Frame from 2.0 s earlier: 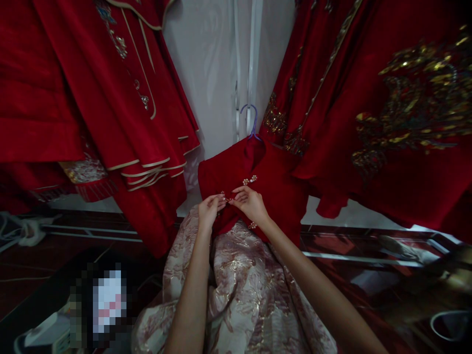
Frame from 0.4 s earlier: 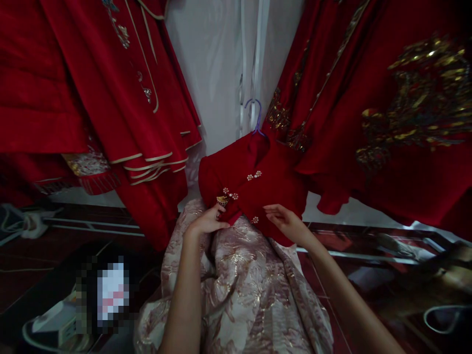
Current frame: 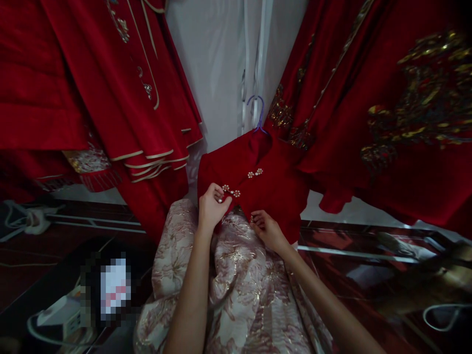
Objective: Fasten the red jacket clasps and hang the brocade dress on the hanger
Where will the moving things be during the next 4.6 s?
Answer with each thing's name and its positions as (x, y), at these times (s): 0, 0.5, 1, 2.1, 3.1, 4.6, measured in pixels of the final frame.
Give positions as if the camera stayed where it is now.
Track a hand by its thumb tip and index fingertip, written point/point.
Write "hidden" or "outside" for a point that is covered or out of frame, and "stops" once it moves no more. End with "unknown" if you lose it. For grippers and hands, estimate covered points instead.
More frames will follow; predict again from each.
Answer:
left hand: (229, 200)/(225, 196) (244, 223)/(240, 215) (239, 224)/(241, 223) (244, 220)/(244, 218) (244, 223)/(247, 220) (245, 228)/(245, 219)

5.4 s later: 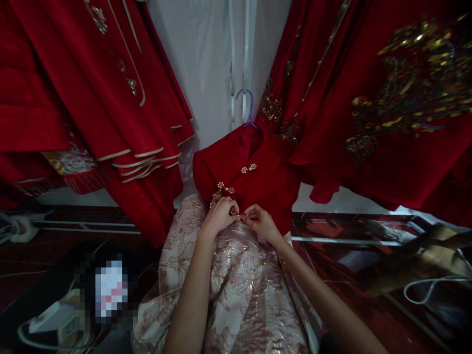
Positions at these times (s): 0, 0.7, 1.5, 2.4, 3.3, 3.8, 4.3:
short red jacket with jeweled clasps: (247, 175) (247, 175) (247, 175) (249, 176) (255, 180) (249, 162) (246, 154)
left hand: (239, 218)/(239, 214) (240, 214)/(240, 212) (225, 192)/(227, 186) (233, 180)/(234, 174) (253, 172)/(258, 169) unknown
right hand: (244, 217)/(246, 214) (243, 215)/(247, 213) (247, 220)/(247, 216) (258, 226)/(255, 221) (271, 203)/(267, 198) (252, 157)/(273, 154) (280, 141)/(289, 145)

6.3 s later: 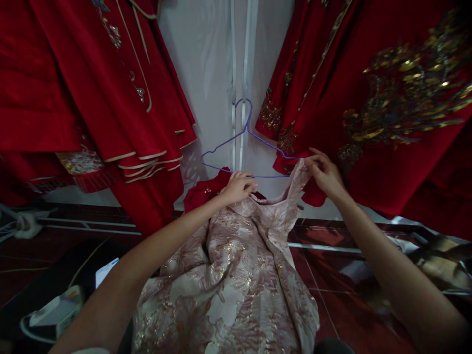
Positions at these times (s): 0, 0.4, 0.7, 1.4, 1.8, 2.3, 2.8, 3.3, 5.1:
short red jacket with jeweled clasps: (204, 194) (204, 194) (204, 194) (204, 194) (204, 194) (204, 194) (200, 201) (195, 193) (225, 177)
pink and gold brocade dress: (236, 269) (233, 270) (232, 270) (234, 268) (233, 267) (231, 263) (232, 259) (233, 261) (227, 280)
left hand: (256, 185)/(256, 188) (253, 183)/(254, 186) (253, 185)/(253, 186) (210, 156)/(213, 159) (191, 170)/(196, 174) (216, 148)/(218, 154) (208, 191)/(212, 180) (196, 166)/(198, 172) (223, 142)/(226, 152)
right hand: (308, 160)/(305, 162) (327, 162)/(327, 165) (328, 162)/(327, 164) (291, 143)/(290, 146) (292, 142)/(292, 145) (290, 145)/(291, 148) stops

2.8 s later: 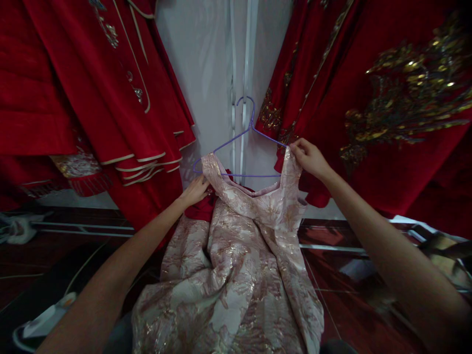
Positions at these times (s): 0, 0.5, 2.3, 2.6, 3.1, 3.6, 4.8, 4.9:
short red jacket with jeweled clasps: (201, 206) (196, 197) (229, 183) (229, 178) (248, 175) (249, 182) (252, 191) (251, 191)
pink and gold brocade dress: (237, 267) (238, 269) (232, 294) stops
left hand: (208, 193)/(212, 182) (195, 169)/(197, 175) (224, 144)/(226, 155) (226, 145)/(228, 155) (231, 150)/(231, 156) (231, 154)/(231, 156) (246, 184)/(247, 180) (246, 184)/(247, 181)

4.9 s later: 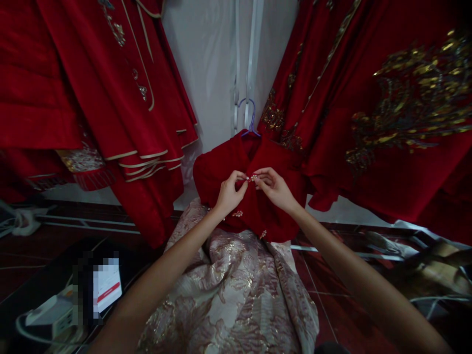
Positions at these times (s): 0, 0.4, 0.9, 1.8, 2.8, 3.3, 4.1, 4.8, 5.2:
left hand: (247, 183)/(248, 179) (250, 185)/(251, 181) (251, 185)/(252, 184) (251, 186)/(258, 183) (231, 203)/(227, 193) (231, 202)/(232, 193) (230, 197)/(232, 194) (236, 231)/(234, 223) (236, 231)/(235, 222)
right hand: (256, 180)/(256, 175) (256, 178)/(257, 176) (255, 181)/(255, 175) (268, 208)/(267, 176) (246, 216)/(247, 203) (237, 200)/(238, 192) (234, 194)/(234, 194) (259, 221)/(258, 215) (251, 229)/(254, 228)

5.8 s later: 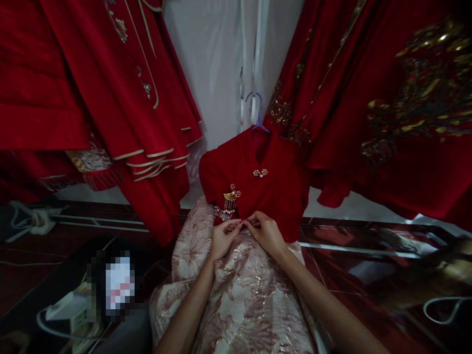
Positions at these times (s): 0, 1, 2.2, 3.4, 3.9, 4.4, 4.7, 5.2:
short red jacket with jeweled clasps: (254, 182) (254, 181) (255, 182) (257, 183) (252, 158) (256, 159) (245, 168) (205, 198)
pink and gold brocade dress: (242, 285) (242, 285) (242, 285) (242, 285) (242, 285) (242, 285) (247, 262) (246, 265)
left hand: (241, 225)/(242, 220) (244, 227)/(245, 221) (243, 192)/(244, 192) (270, 174)/(271, 174) (238, 137)/(238, 140) (219, 155)/(216, 158) (213, 160)/(217, 162) (213, 155)/(214, 160)
right hand: (248, 222)/(248, 222) (252, 223)/(253, 221) (273, 226)/(274, 224) (272, 174)/(274, 161) (276, 147)/(294, 146) (302, 140)/(309, 150) (310, 137)/(304, 160) (317, 148)/(312, 147)

